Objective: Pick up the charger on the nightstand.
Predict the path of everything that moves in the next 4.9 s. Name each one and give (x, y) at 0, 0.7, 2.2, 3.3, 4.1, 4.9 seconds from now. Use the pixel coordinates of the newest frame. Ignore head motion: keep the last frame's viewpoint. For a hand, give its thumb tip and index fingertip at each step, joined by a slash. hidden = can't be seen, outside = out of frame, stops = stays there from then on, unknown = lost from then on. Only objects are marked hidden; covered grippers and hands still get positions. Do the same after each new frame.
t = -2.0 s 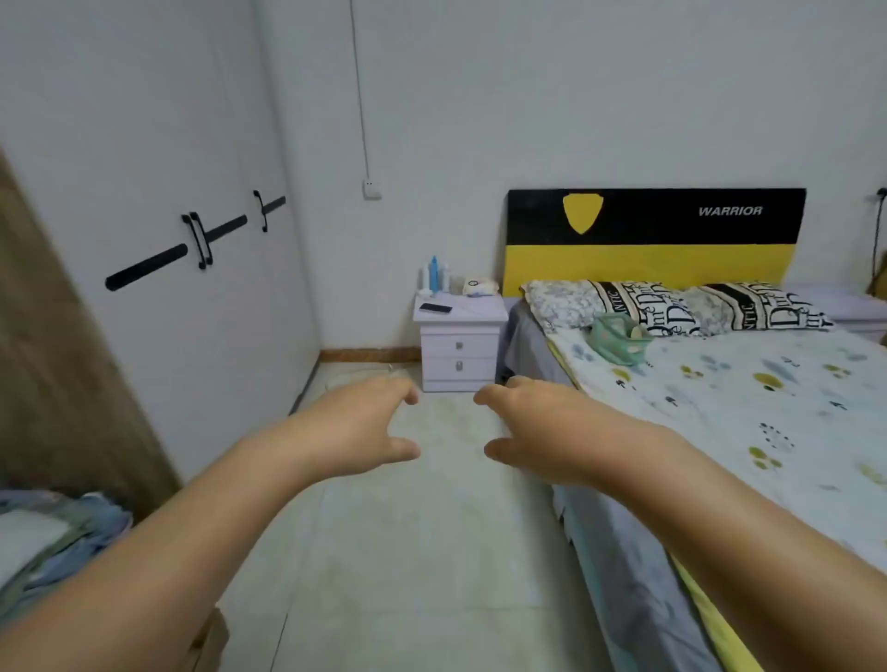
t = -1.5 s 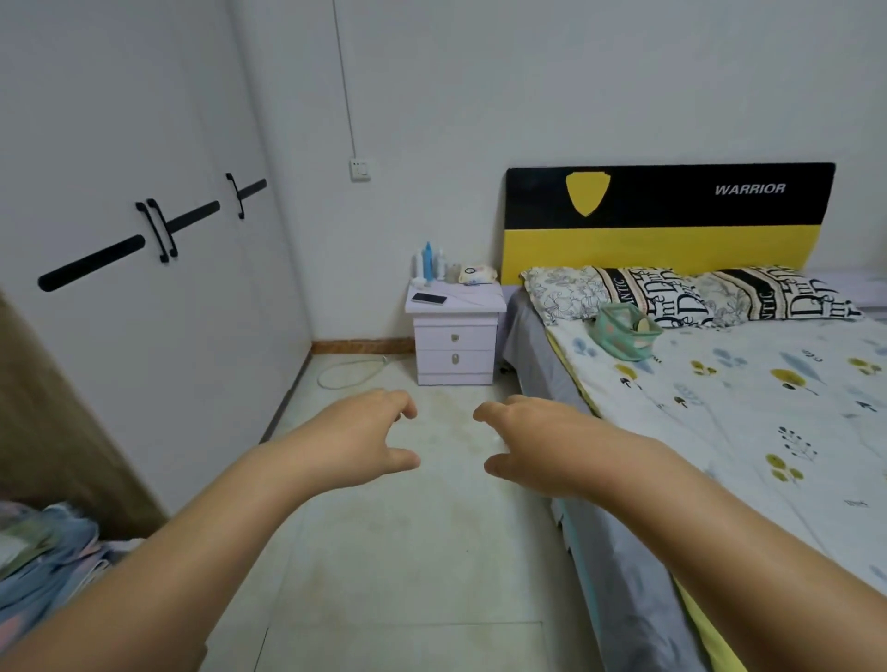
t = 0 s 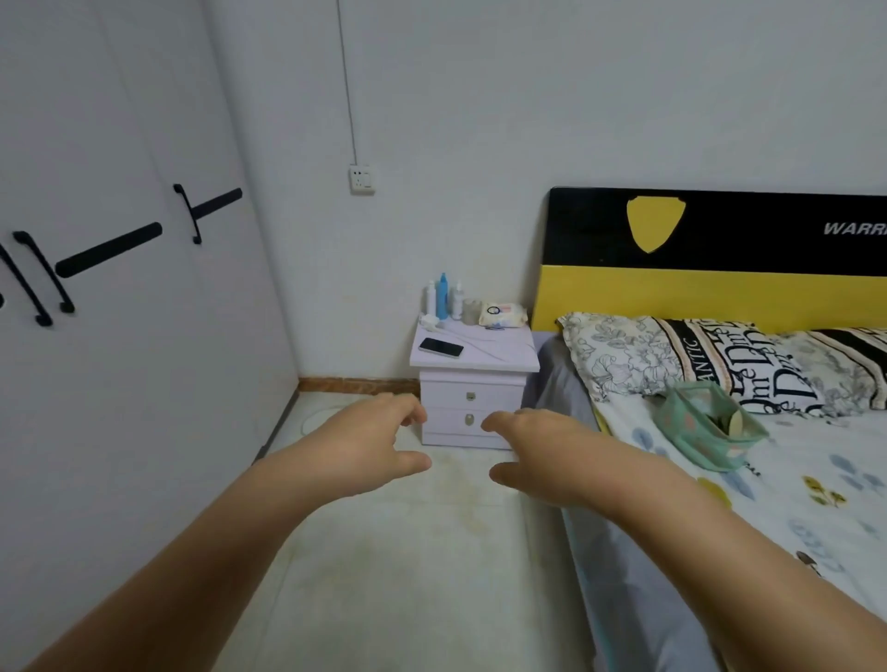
left hand: (435, 453)/(429, 411) (399, 330)/(398, 308) (371, 239)/(371, 231) (398, 234)/(399, 231) (412, 292)/(413, 293) (414, 321)/(414, 321)
right hand: (485, 460)/(479, 416) (433, 333)/(430, 316) (387, 238)/(385, 235) (410, 232)/(410, 232) (429, 300)/(431, 302) (428, 324)/(433, 317)

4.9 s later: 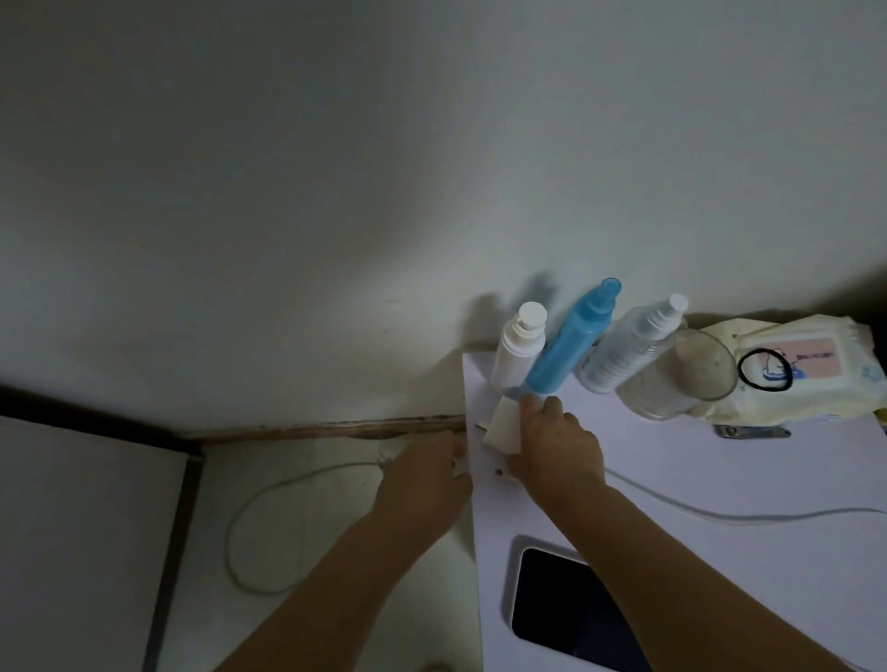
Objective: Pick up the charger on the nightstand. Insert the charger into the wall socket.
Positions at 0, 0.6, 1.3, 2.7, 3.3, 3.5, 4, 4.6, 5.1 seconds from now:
white charger plug: (507, 427) (506, 370) hidden hidden hidden hidden hidden hidden hidden
white charging cable: (735, 517) outside hidden hidden hidden hidden hidden outside outside
left hand: (465, 464)/(462, 440) (475, 490)/(478, 470) unknown
right hand: (515, 445)/(525, 396) (461, 412)/(523, 330) unknown

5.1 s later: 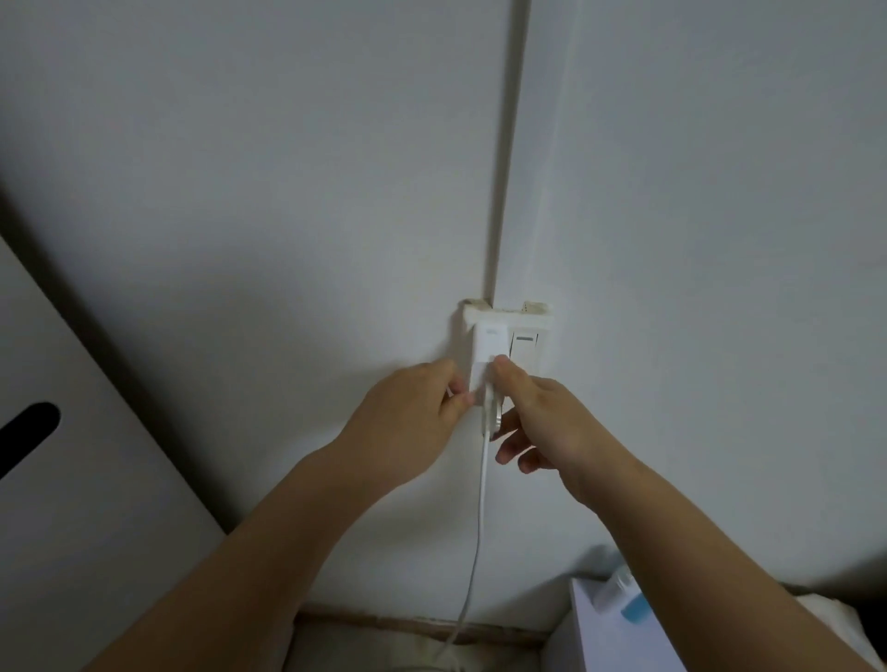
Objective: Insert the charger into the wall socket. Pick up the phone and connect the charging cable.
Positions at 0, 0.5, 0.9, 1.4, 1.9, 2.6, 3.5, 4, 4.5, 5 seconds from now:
white charger plug: (489, 346) (488, 367) (488, 367) (488, 367) (488, 367) hidden hidden hidden hidden hidden
white charging cable: (480, 527) (480, 527) (466, 521) (414, 574) (380, 616) outside outside outside outside outside
left hand: (472, 384)/(463, 394) (451, 506)/(449, 513) (509, 627)/(498, 631) outside outside outside (539, 671)/(546, 669) (579, 664)/outside outside outside
right hand: (492, 354)/(470, 401) (506, 523)/(494, 509) (557, 627)/(544, 599) outside outside outside outside outside outside outside

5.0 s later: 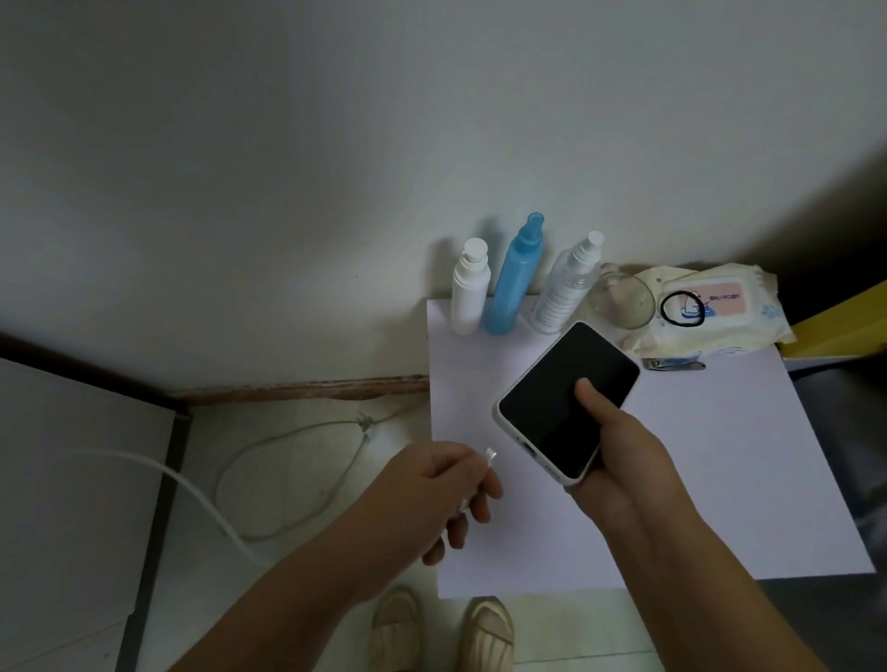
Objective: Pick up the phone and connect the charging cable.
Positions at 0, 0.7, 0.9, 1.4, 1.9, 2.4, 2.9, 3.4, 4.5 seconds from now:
white charging cable: (222, 524) (238, 553) (245, 544) (244, 518) (256, 509) (254, 513) (263, 512) (266, 515) (277, 490)
smartphone in white case: (568, 402) (561, 392) (561, 389) (562, 408) (567, 407) (564, 408) (561, 396) (561, 401) (515, 460)
left hand: (479, 453)/(502, 495) (498, 453)/(529, 492) (502, 450)/(530, 488) (503, 460)/(526, 502) (491, 441)/(520, 479) (484, 414)/(523, 408) (485, 411)/(526, 403) (478, 419)/(535, 415) (447, 450)/(468, 458)
right hand: (569, 383)/(567, 385) (561, 374)/(563, 366) (558, 373)/(555, 358) (579, 375)/(567, 379) (586, 374)/(555, 387) (587, 375)/(560, 387) (593, 405)/(566, 385) (597, 408)/(563, 389) (542, 495)/(527, 497)

